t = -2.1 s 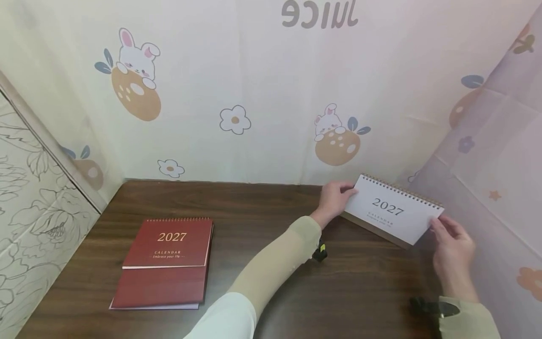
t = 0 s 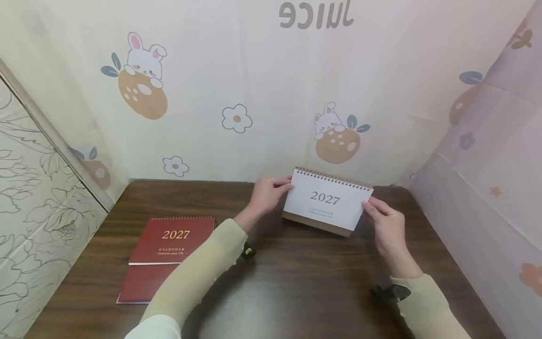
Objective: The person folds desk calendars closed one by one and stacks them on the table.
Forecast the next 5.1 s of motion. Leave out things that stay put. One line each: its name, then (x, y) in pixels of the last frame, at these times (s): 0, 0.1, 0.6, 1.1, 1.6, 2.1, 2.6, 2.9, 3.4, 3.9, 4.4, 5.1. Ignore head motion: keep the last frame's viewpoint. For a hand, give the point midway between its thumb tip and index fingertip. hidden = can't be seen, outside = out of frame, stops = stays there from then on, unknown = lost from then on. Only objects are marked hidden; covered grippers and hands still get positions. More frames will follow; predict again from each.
white 2027 desk calendar: (326, 202) (320, 203) (297, 212) (285, 226) (282, 232) (281, 233) (281, 233) (281, 232) (282, 233) (282, 237) (281, 242) (278, 254)
left hand: (302, 184) (295, 185) (270, 200) (256, 218) (253, 226) (250, 230) (251, 236) (254, 235) (252, 233) (252, 235) (253, 228) (254, 237)
right hand: (373, 199) (365, 199) (343, 205) (332, 217) (328, 226) (329, 229) (327, 233) (326, 240) (328, 239) (328, 237) (326, 232) (322, 244)

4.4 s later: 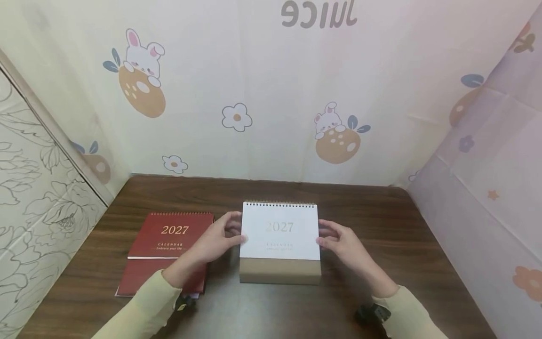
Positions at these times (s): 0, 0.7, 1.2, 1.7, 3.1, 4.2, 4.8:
white 2027 desk calendar: (280, 242) (278, 253) stops
left hand: (253, 227) (254, 237) (255, 240) (252, 242) (272, 274) (252, 249) (254, 257)
right hand: (325, 232) (321, 244) (322, 247) (323, 246) (306, 278) (321, 258) (321, 267)

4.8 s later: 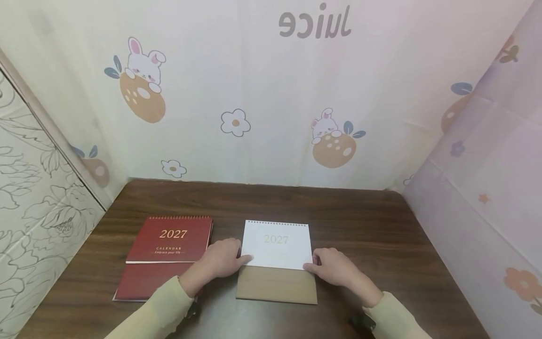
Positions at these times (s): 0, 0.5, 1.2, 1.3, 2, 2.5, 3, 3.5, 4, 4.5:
white 2027 desk calendar: (276, 259) (278, 256) (276, 254) (276, 254) (260, 250) (235, 248) (213, 247) (192, 246) (177, 247) (171, 254)
left hand: (252, 260) (254, 254) (255, 245) (254, 245) (238, 239) (216, 237) (190, 242) (169, 239) (154, 240) (147, 245)
right hand: (318, 270) (319, 269) (318, 266) (318, 265) (302, 261) (277, 259) (254, 255) (233, 256) (219, 263) (212, 274)

